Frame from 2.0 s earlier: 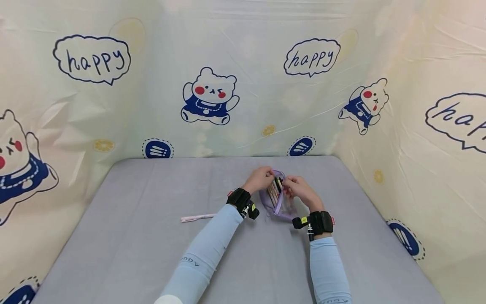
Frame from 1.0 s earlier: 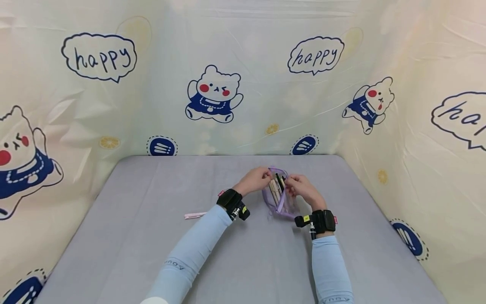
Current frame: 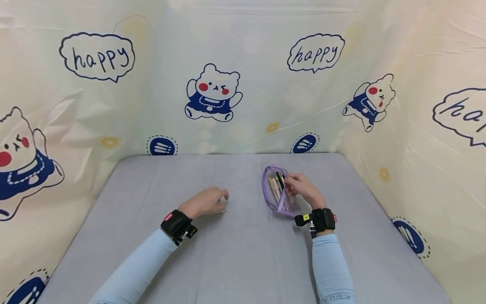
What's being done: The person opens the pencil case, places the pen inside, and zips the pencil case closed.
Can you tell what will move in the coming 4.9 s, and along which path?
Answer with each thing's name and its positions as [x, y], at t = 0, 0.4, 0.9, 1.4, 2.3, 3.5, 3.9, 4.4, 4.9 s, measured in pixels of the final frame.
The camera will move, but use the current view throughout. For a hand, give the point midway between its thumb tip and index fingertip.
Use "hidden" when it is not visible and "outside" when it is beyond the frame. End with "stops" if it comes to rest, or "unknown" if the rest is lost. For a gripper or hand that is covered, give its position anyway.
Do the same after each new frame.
pale pink pen: [208, 213] [209, 213] [210, 211] [215, 206] [258, 191] hidden hidden hidden hidden
left hand: [219, 204] [205, 214] [205, 214] [211, 205] [252, 187] [268, 180] [268, 189] [265, 214] [265, 216]

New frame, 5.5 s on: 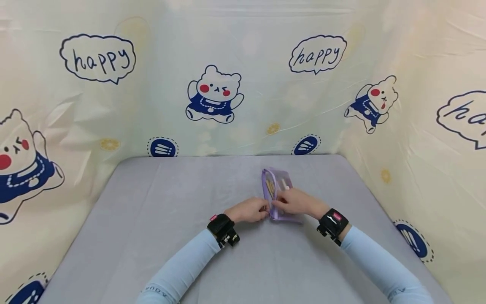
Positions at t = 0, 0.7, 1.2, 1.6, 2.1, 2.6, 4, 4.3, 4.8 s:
left hand: [260, 216] [262, 216] [262, 215] [262, 215] [263, 212] [265, 206] [258, 191] [256, 189] [252, 182]
right hand: [270, 206] [274, 218] [275, 219] [275, 221] [275, 219] [276, 216] [275, 220] [275, 222] [272, 224]

